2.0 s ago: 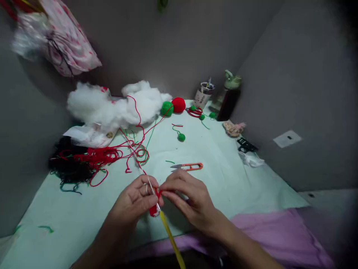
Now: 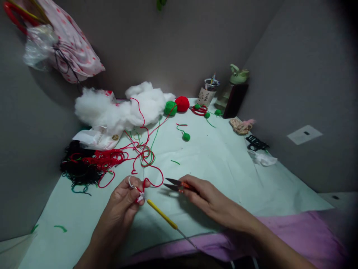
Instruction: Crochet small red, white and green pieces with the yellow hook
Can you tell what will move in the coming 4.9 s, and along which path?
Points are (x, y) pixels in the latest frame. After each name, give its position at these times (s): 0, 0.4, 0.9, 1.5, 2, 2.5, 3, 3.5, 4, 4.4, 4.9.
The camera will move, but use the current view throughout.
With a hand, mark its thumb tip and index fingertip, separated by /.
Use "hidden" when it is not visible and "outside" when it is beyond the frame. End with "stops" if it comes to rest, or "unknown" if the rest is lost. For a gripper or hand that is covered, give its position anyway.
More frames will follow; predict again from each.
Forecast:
yellow crochet hook: (163, 214) (163, 217) (163, 217) (166, 214) (166, 209) (167, 209) (168, 210) (166, 214) (167, 215) (170, 211) (172, 210)
small red and white crochet piece: (140, 199) (139, 200) (139, 199) (141, 196) (139, 194) (141, 194) (142, 194) (140, 195) (142, 195) (146, 195) (148, 193)
orange thread snips: (180, 186) (164, 194) (161, 196) (161, 193) (160, 192) (160, 191) (161, 190) (160, 192) (161, 193) (203, 163) (170, 192)
left hand: (144, 187)/(135, 189) (142, 187)/(133, 190) (139, 188)/(132, 189) (140, 187)/(133, 186) (139, 186)/(133, 181) (142, 184)/(133, 181) (144, 184)/(135, 182) (143, 184)/(133, 182) (147, 183)/(136, 185) (146, 185)/(138, 182) (150, 183)/(141, 183)
right hand: (185, 190)/(180, 193) (169, 201)/(163, 193) (165, 200)/(160, 190) (164, 198)/(160, 185) (168, 197)/(161, 181) (170, 195)/(162, 181) (171, 191)/(163, 179) (166, 195)/(162, 181) (162, 197)/(157, 182) (202, 168)/(199, 157) (175, 196)/(171, 182)

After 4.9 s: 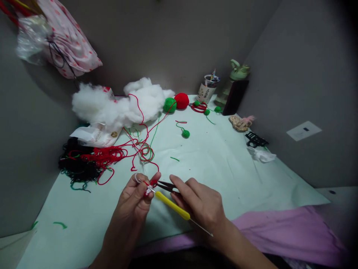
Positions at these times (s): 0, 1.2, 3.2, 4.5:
yellow crochet hook: (173, 205) (174, 201) (205, 178) (204, 194)
small red and white crochet piece: (149, 189) (151, 186) (183, 186) (177, 179)
orange thread snips: (171, 188) (198, 159) (208, 154) (208, 154)
long red yarn strand: (156, 165) (155, 166) (151, 184) (151, 184)
white yarn strand: (136, 177) (139, 176) (150, 166) (152, 165)
right hand: (175, 192)/(171, 178) (191, 169)/(193, 150) (183, 180)/(186, 180) (182, 179)/(175, 181)

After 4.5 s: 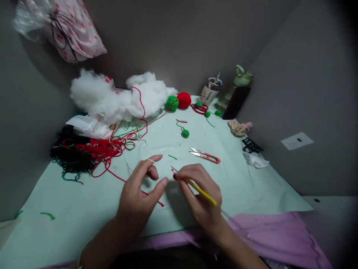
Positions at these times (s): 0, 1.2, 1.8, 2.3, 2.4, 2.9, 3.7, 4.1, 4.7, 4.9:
yellow crochet hook: (202, 193) (160, 153) (155, 165) (161, 163) (161, 165) (156, 159) (158, 162) (152, 171) (157, 166) (152, 173)
small red and white crochet piece: (176, 176) (165, 156) (165, 160) (169, 162) (169, 163) (165, 158) (167, 162) (162, 159) (169, 160) (165, 161)
white yarn strand: (151, 161) (158, 147) (160, 150) (160, 160) (159, 159) (158, 153) (159, 154) (156, 152) (163, 157) (159, 156)
left hand: (168, 178)/(164, 159) (169, 152)/(165, 155) (170, 157)/(162, 158) (170, 165)/(167, 167) (170, 166)/(168, 168) (168, 156)/(166, 159) (171, 161)/(166, 162) (167, 157)/(162, 158) (169, 162)/(167, 164) (167, 156)/(164, 165)
right hand: (181, 177)/(174, 178) (171, 158)/(168, 162) (174, 151)/(175, 158) (172, 157)/(173, 163) (174, 155)/(175, 161) (167, 167)/(163, 174) (172, 152)/(170, 153) (174, 156)/(174, 161) (171, 155)/(170, 160) (169, 164)/(162, 167)

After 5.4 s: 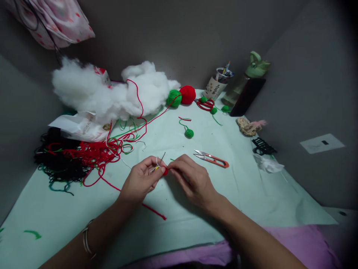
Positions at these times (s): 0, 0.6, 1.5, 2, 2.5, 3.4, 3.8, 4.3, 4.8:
yellow crochet hook: (156, 170) (156, 171) (150, 185) (157, 175) (153, 182) (152, 191) stops
left hand: (170, 167)/(163, 168) (172, 169)/(163, 169) (169, 163)/(162, 159) (171, 167)/(164, 165) (170, 165)/(163, 163) (173, 168)/(167, 165) (174, 167)/(167, 167) (169, 166)/(163, 167) (172, 166)/(163, 169)
right hand: (174, 169)/(167, 172) (170, 167)/(171, 172) (172, 167)/(169, 171) (172, 171)/(167, 175) (174, 172)/(171, 174) (172, 169)/(174, 172) (173, 169)/(172, 174) (172, 172)/(170, 179) (171, 171)/(171, 179)

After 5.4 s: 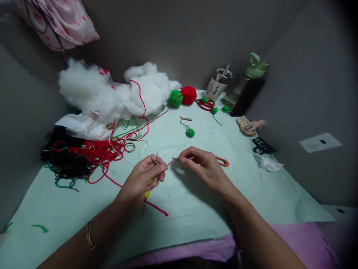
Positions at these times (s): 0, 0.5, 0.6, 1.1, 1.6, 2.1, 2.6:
yellow crochet hook: (149, 185) (144, 179) (144, 181) (150, 186) (147, 187) (176, 229) (226, 235)
small red and white crochet piece: (163, 168) (153, 161) (153, 162) (162, 166) (158, 165) (171, 192) (184, 223)
orange thread snips: (219, 161) (202, 151) (194, 153) (171, 164) (189, 161) (204, 159) (204, 159)
white yarn strand: (155, 159) (145, 154) (145, 154) (152, 158) (146, 157) (162, 184) (166, 205)
short red yarn scrap: hidden hidden hidden (171, 157) (160, 147) stops
left hand: (170, 162)/(161, 166) (158, 157)/(151, 159) (159, 157)/(152, 159) (167, 160)/(159, 164) (161, 162)/(152, 165) (173, 188)/(173, 184) (187, 214)/(180, 191)
right hand: (184, 159)/(183, 160) (205, 154)/(196, 154) (196, 154)/(187, 154) (169, 168)/(165, 177) (180, 165)/(173, 152) (178, 219)/(165, 212) (202, 221)/(193, 229)

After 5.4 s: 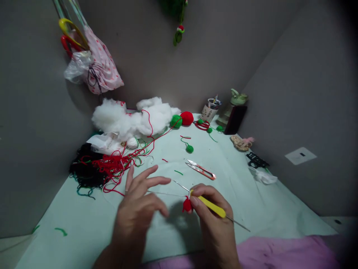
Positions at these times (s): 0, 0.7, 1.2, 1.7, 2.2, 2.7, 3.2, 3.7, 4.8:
yellow crochet hook: (209, 205) (199, 209) (203, 198) (206, 204) (208, 198) (203, 210) (203, 210) (202, 204) (202, 203)
small red and white crochet piece: (188, 204) (177, 203) (176, 207) (174, 204) (175, 204) (175, 204) (175, 208) stops
white yarn strand: (162, 194) (166, 208) (167, 194) (166, 194) (164, 193) (163, 192) (161, 190) (163, 189) (159, 190)
left hand: (171, 206)/(169, 217) (177, 198)/(176, 185) (176, 200)/(175, 181) (175, 199)/(177, 191) (177, 200)/(174, 190) (177, 201)/(172, 189) (173, 197)/(170, 186) (171, 198)/(170, 183) (172, 201)/(167, 177)
right hand: (189, 195)/(192, 197) (181, 201)/(182, 202) (192, 199)/(189, 198) (187, 199)/(181, 198) (192, 195)/(183, 195) (177, 203)/(178, 204) (177, 204)/(179, 206) (177, 202)/(180, 203) (177, 202)/(183, 204)

